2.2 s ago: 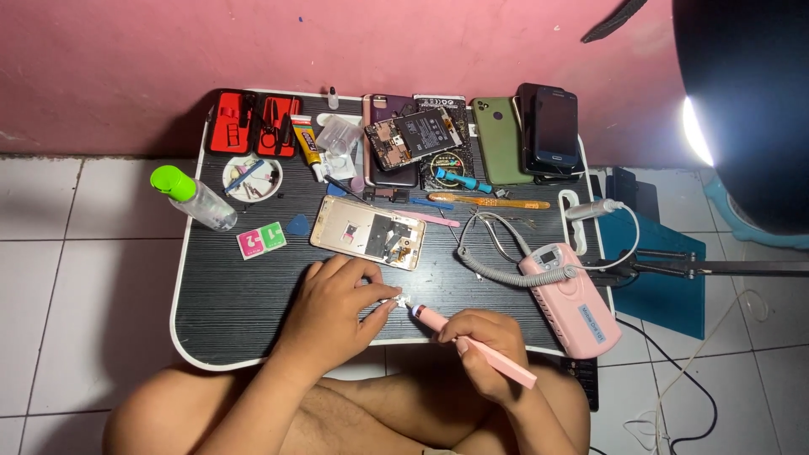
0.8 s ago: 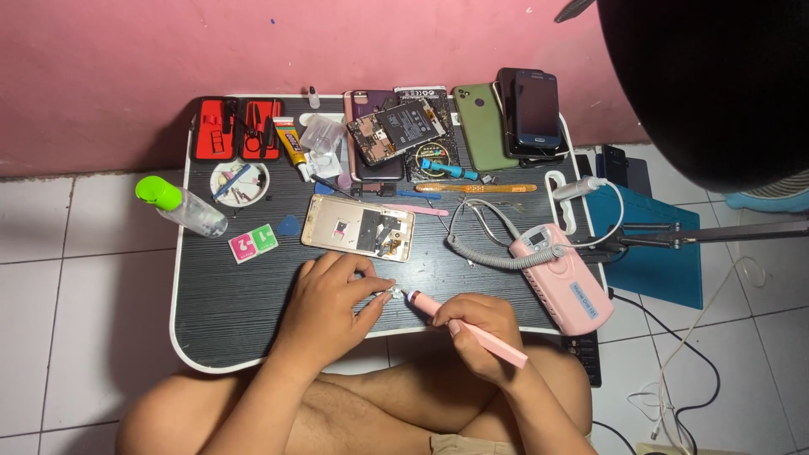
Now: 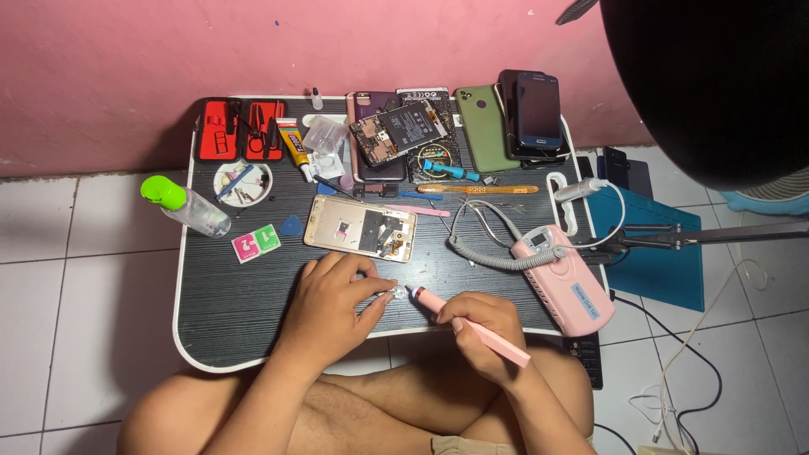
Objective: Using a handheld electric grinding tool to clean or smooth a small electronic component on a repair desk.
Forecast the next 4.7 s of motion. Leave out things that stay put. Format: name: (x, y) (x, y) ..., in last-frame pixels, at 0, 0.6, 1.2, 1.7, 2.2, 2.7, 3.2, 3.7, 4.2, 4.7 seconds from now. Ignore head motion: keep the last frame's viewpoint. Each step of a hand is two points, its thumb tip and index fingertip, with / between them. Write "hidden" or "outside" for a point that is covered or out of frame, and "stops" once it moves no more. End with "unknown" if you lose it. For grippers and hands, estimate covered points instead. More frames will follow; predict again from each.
pink handheld grinding pen: (471, 327) (468, 328) (470, 327) (468, 321) (467, 311) stops
small circuit board: (396, 291) (395, 292) (391, 291) (378, 287) (385, 285) stops
left hand: (387, 298)/(395, 285) (388, 298)/(396, 287) (376, 297)/(399, 289) (373, 291)/(372, 278) (380, 289)/(381, 283) (380, 289)/(383, 283) (380, 289)/(381, 283) (381, 290)/(385, 279) stops
right hand: (456, 320)/(440, 324) (452, 323)/(436, 327) (454, 323)/(438, 324) (451, 316)/(432, 287) (428, 300)/(422, 291) stops

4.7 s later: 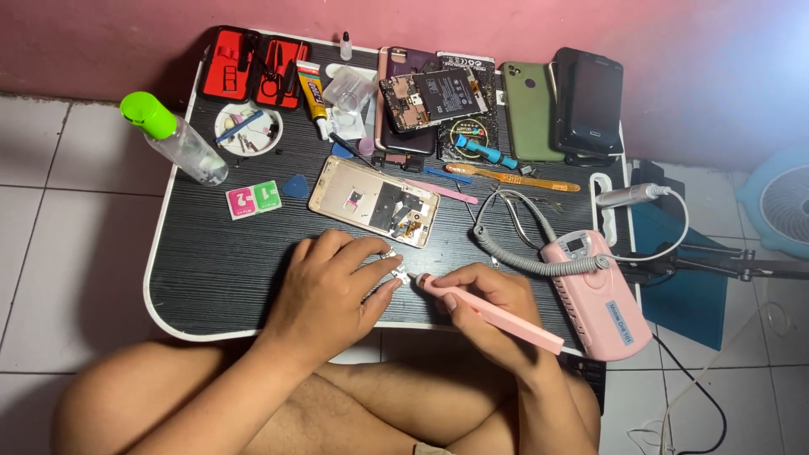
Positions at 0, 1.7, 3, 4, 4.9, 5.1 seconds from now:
left hand: (395, 281)/(399, 260) (505, 408)/(506, 379) (371, 292)/(398, 267) (377, 337)/(397, 270) stops

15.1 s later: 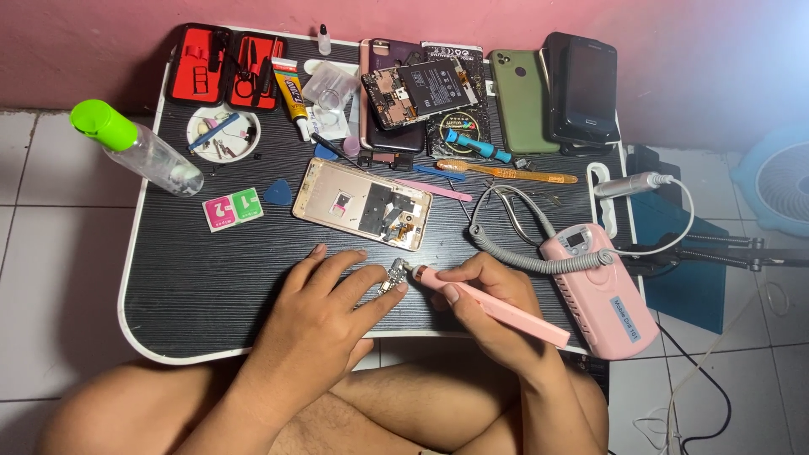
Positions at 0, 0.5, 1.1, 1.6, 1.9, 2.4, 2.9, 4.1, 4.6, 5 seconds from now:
left hand: (369, 342)/(403, 290) (367, 341)/(404, 290) (369, 339)/(403, 290) (371, 336)/(398, 293) (373, 327)/(398, 294) (377, 319)/(397, 295) (374, 323)/(396, 295) stops

